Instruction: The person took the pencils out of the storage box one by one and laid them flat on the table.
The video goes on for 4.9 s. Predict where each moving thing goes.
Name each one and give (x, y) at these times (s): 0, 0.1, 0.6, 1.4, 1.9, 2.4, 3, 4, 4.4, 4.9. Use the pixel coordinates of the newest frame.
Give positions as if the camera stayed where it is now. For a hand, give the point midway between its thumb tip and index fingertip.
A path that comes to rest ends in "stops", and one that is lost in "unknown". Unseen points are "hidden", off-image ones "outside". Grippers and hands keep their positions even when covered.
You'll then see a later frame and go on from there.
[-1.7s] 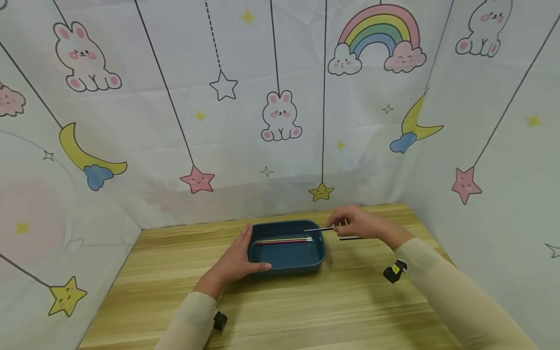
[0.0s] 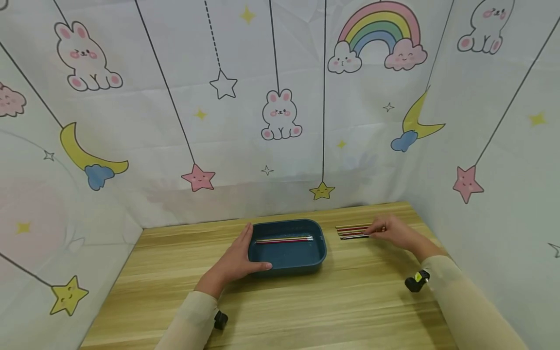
right hand: (360, 234) (360, 234) (358, 235) (358, 237) (358, 236) (358, 236) (352, 231) (302, 231) (285, 236) (278, 240)

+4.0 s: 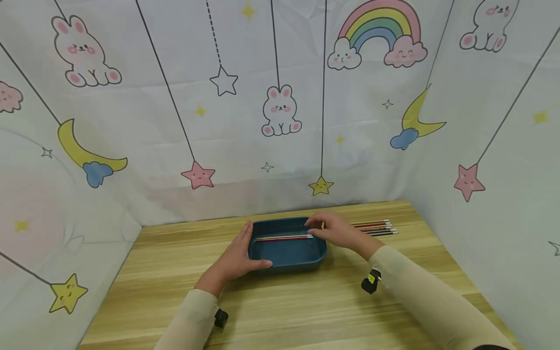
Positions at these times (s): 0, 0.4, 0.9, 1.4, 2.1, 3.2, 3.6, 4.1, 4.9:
red pencil: (285, 239) (285, 239) (285, 239) (285, 240) (284, 241) (282, 245) (281, 246) (283, 240) (300, 233)
right hand: (302, 228) (286, 233) (279, 237) (277, 240) (275, 243) (276, 244) (275, 245) (276, 239) (297, 231)

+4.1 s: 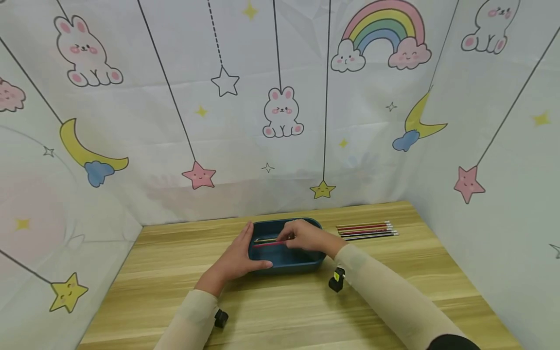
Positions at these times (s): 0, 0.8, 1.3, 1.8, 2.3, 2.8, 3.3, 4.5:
red pencil: (283, 242) (300, 236) (323, 231) (342, 230) (355, 230) (365, 230) (368, 233) (371, 240)
right hand: (276, 242) (298, 234) (319, 231) (336, 229) (350, 228) (359, 229) (365, 232) (363, 237)

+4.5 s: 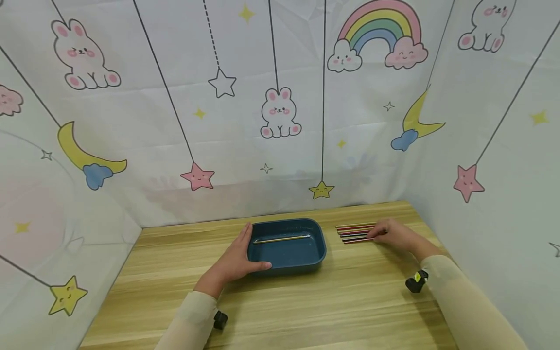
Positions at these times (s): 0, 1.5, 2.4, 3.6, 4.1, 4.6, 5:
right hand: (362, 238) (361, 237) (354, 232) (298, 231) (285, 235) (280, 237) (278, 239)

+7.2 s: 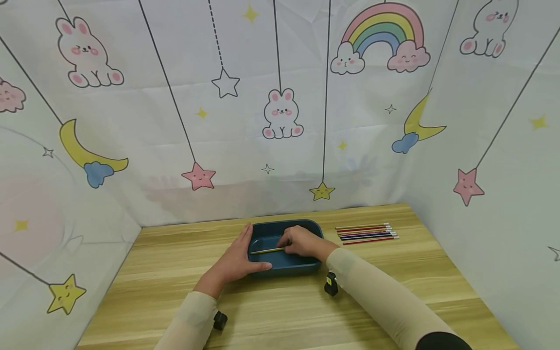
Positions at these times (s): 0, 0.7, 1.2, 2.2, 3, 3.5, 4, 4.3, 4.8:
yellow pencil: (279, 249) (279, 248) (281, 244) (299, 239) (325, 233) (340, 232) (355, 232) (362, 233) (368, 235)
right hand: (276, 248) (275, 246) (279, 243) (299, 238) (324, 232) (339, 231) (354, 231) (360, 231) (366, 232)

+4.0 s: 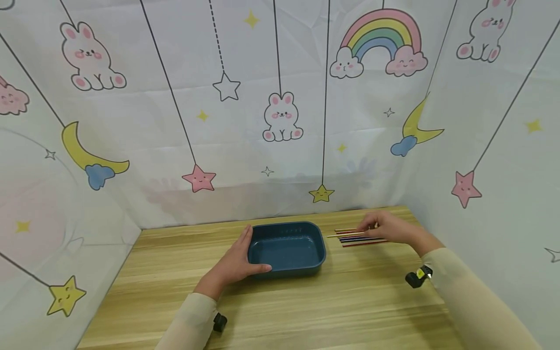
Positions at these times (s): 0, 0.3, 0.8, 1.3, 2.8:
yellow pencil: (354, 233) (361, 234) (367, 236) (369, 241) (371, 245)
right hand: (353, 233) (359, 232) (365, 234) (366, 239) (366, 243)

